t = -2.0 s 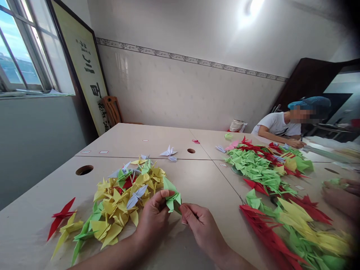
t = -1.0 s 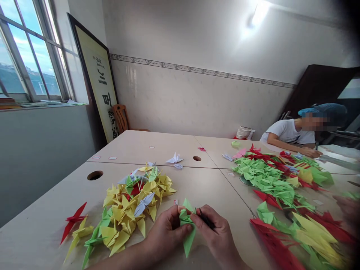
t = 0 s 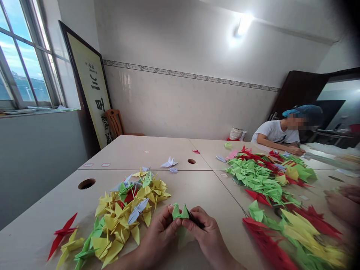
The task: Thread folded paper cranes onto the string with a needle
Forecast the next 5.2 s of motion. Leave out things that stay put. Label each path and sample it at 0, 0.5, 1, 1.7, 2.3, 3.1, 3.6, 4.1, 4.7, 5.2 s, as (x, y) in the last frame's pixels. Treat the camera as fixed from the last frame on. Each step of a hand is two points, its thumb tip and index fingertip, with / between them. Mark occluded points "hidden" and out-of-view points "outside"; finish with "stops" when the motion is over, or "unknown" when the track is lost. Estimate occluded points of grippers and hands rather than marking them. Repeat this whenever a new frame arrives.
green paper crane: (181, 214) (184, 227) (186, 221) (197, 204) (193, 194) (151, 173) stops
small pale blue paper crane: (173, 170) (173, 170) (173, 170) (173, 170) (173, 170) (173, 170) (171, 171) (176, 192) (167, 200) (168, 201)
small black thread snips: (195, 220) (199, 210) (204, 210) (218, 201) (216, 204) (187, 172) (175, 173) (187, 189) (183, 215) (183, 218)
left hand: (184, 219)/(183, 221) (186, 230)/(183, 231) (186, 223)/(181, 208) (183, 222)/(181, 215) (185, 243)/(189, 242) (185, 249)/(191, 244) (188, 250)/(192, 245) (176, 216)/(172, 200) (171, 204)/(164, 204) (171, 204)/(163, 202)
right hand: (184, 220)/(183, 225) (188, 208)/(188, 217) (192, 206)/(197, 218) (210, 195)/(213, 204) (208, 196)/(209, 200) (179, 170)/(179, 174) (173, 171)/(174, 172) (178, 185)/(181, 194) (177, 215)/(171, 211) (179, 217)/(171, 218)

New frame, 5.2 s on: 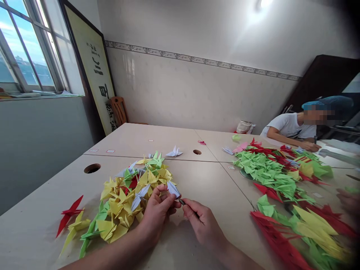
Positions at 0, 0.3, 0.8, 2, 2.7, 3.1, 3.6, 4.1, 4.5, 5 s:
small pale blue paper crane: (173, 190) (175, 192) (178, 200) (194, 191) (156, 167) stops
larger pale blue paper crane: (174, 152) (174, 152) (174, 152) (174, 152) (174, 152) (174, 156) (178, 198) (178, 197) (174, 197) (180, 203)
small black thread snips: (188, 208) (192, 207) (186, 204) (206, 193) (191, 162) (186, 151) (198, 198) (183, 209) (194, 211) (196, 204)
left hand: (176, 193)/(168, 190) (179, 196)/(170, 195) (182, 201)/(173, 199) (189, 223)/(189, 221) (186, 231)/(196, 229) (188, 226)/(192, 222) (184, 202)/(183, 200) (186, 204)/(184, 201) (176, 193)/(177, 194) (184, 201)/(183, 201)
right hand: (184, 206)/(176, 206) (187, 206)/(179, 204) (185, 206)/(179, 213) (199, 189)/(199, 195) unknown

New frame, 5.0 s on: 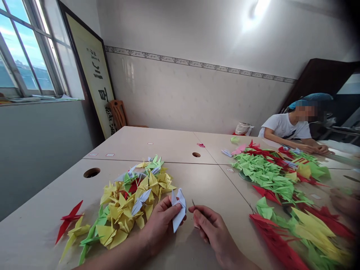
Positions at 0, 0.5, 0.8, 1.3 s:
larger pale blue paper crane: (179, 208) (185, 215) (153, 170) (152, 169)
small black thread snips: (196, 209) (201, 211) (202, 209) (202, 201)
left hand: (183, 206)/(182, 206) (188, 213)/(187, 215) (156, 164)/(153, 162) (172, 165)/(166, 164)
right hand: (194, 211)/(188, 216) (200, 204)/(192, 210) (200, 205)/(192, 212) (201, 200)/(195, 210)

